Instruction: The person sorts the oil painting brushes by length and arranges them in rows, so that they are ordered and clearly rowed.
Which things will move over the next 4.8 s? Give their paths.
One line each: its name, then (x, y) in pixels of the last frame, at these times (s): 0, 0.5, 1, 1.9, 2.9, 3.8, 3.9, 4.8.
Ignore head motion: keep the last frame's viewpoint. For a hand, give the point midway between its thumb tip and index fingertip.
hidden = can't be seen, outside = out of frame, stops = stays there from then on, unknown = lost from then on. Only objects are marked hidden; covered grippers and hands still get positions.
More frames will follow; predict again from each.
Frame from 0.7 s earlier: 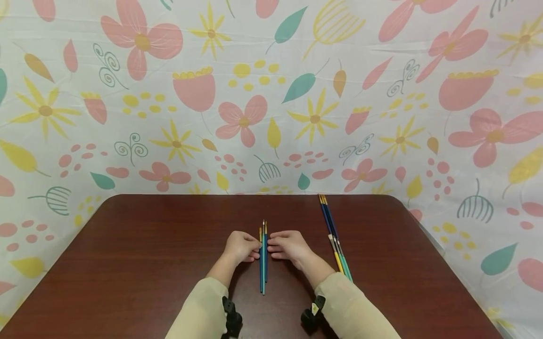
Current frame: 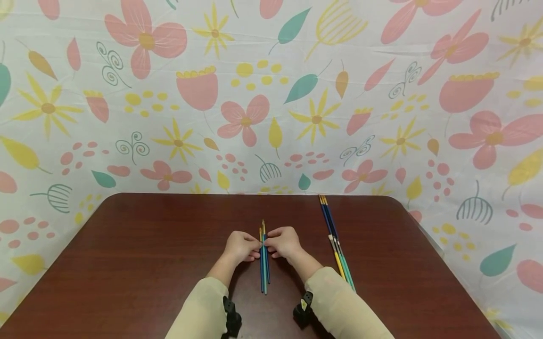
short blue paintbrush: (267, 252) (268, 251) (271, 250) (278, 250) (297, 244) (317, 231) (320, 229) (336, 218)
right hand: (274, 238) (274, 237) (278, 236) (286, 236) (305, 230) (326, 220) (328, 219) (344, 211)

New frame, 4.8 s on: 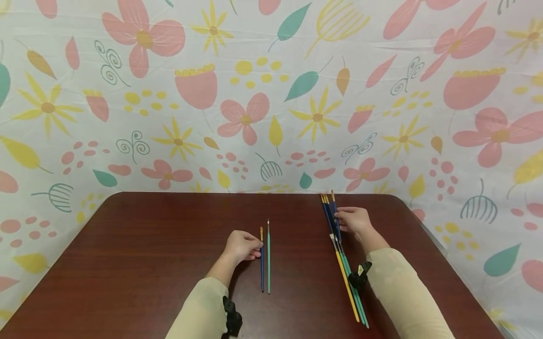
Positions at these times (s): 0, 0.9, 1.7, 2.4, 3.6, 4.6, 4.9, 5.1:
right hand: (346, 210) (346, 211) (347, 210) (348, 208) (328, 215) (297, 231) (287, 233) (282, 233)

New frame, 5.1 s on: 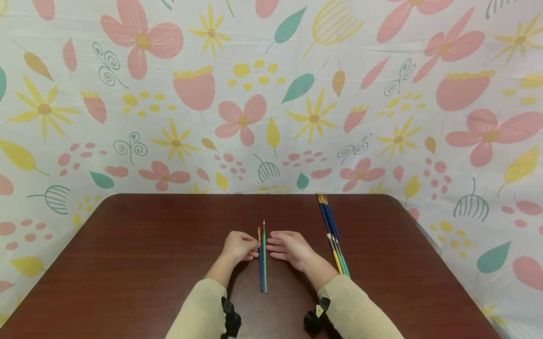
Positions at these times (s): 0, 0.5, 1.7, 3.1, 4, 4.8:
long green paintbrush: (265, 256) (263, 255) (264, 254) (291, 256) (314, 255) (336, 259)
right hand: (280, 233) (276, 235) (270, 235) (296, 235) (319, 233) (341, 237)

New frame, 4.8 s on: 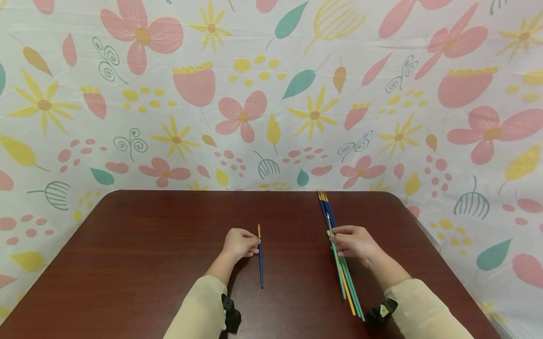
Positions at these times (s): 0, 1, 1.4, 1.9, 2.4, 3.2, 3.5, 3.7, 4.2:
long green paintbrush: (336, 256) (355, 275) (355, 278) stops
short blue paintbrush: (260, 256) (260, 256) (261, 256) (262, 256) (255, 252) (262, 246) (269, 245) (274, 244) (285, 232)
left hand: (267, 240) (268, 239) (267, 235) (267, 231) (263, 232) (269, 226) (275, 224) (279, 222) (290, 214)
right hand: (341, 234) (357, 254) (357, 259) stops

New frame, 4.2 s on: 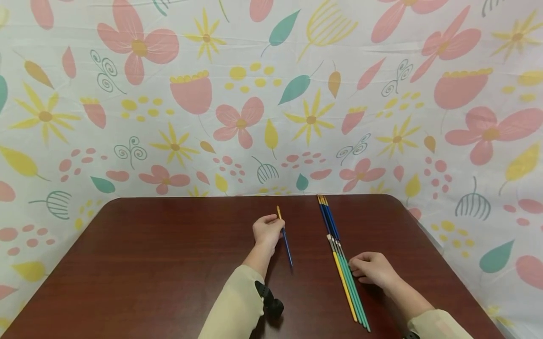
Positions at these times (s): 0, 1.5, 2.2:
short blue paintbrush: (285, 237) (313, 218) (321, 217)
left hand: (289, 218) (316, 205) (322, 204)

